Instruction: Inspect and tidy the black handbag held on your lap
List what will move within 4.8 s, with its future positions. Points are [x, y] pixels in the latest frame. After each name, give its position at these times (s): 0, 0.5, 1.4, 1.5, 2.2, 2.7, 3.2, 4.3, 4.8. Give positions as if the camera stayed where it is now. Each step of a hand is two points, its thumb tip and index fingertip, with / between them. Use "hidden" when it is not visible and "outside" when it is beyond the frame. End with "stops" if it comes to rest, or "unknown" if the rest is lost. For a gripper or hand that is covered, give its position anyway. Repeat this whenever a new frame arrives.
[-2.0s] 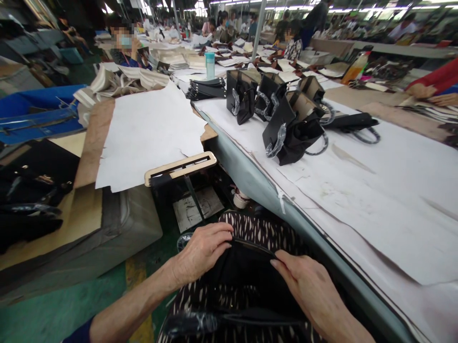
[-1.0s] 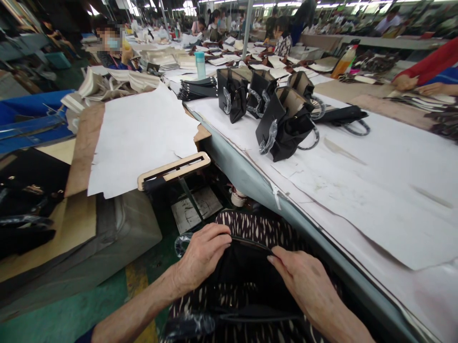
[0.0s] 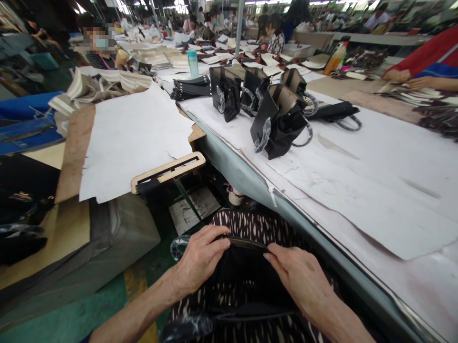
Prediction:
black handbag with plastic-wrapped handles: [239, 283] [239, 282] [238, 282] [239, 282] [242, 279] [239, 280] [242, 287] [225, 286] [227, 290]
left hand: [224, 244]/[232, 245] [225, 242]/[232, 242] [230, 243]/[229, 247] [230, 241]/[228, 246] [229, 240]/[238, 240] [230, 244]/[239, 244] [243, 248]/[235, 257] [213, 252]/[218, 250] [220, 246]/[226, 250]
right hand: [270, 254]/[273, 265] [270, 254]/[272, 265] [268, 252]/[271, 264] [266, 252]/[271, 265] [266, 246]/[264, 252] [260, 243]/[262, 255] [257, 246]/[257, 252] [238, 245]/[245, 259] [231, 248]/[238, 259]

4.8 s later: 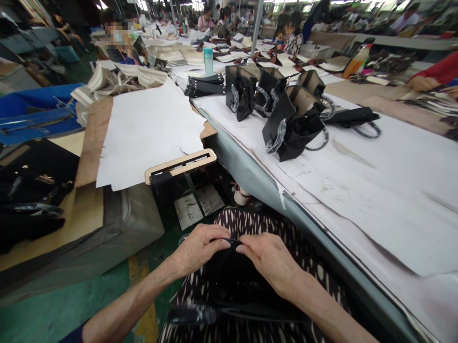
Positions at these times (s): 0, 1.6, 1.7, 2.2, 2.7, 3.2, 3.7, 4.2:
black handbag with plastic-wrapped handles: [235, 284] [252, 288] [255, 287] [238, 248] [234, 243] [242, 226] [240, 238] [243, 238]
left hand: [230, 241]/[235, 246] [240, 259]/[233, 260] [240, 264]/[232, 258] [223, 220]/[224, 220] [237, 208]/[235, 207] [228, 189]/[222, 195] [231, 201]/[226, 202] [222, 197]/[220, 202]
right hand: [240, 245]/[246, 256] [265, 250]/[274, 265] [259, 245]/[267, 259] [251, 211]/[252, 216] unknown

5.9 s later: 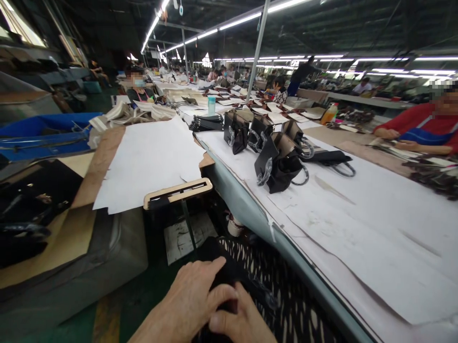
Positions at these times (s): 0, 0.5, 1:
black handbag with plastic-wrapped handles: [229, 278] [241, 282] [219, 276]
left hand: [229, 284]/[227, 269] [184, 243]/[192, 251] [179, 244]/[183, 228]
right hand: [212, 316]/[211, 284] [267, 269]/[253, 262] [249, 271]/[238, 275]

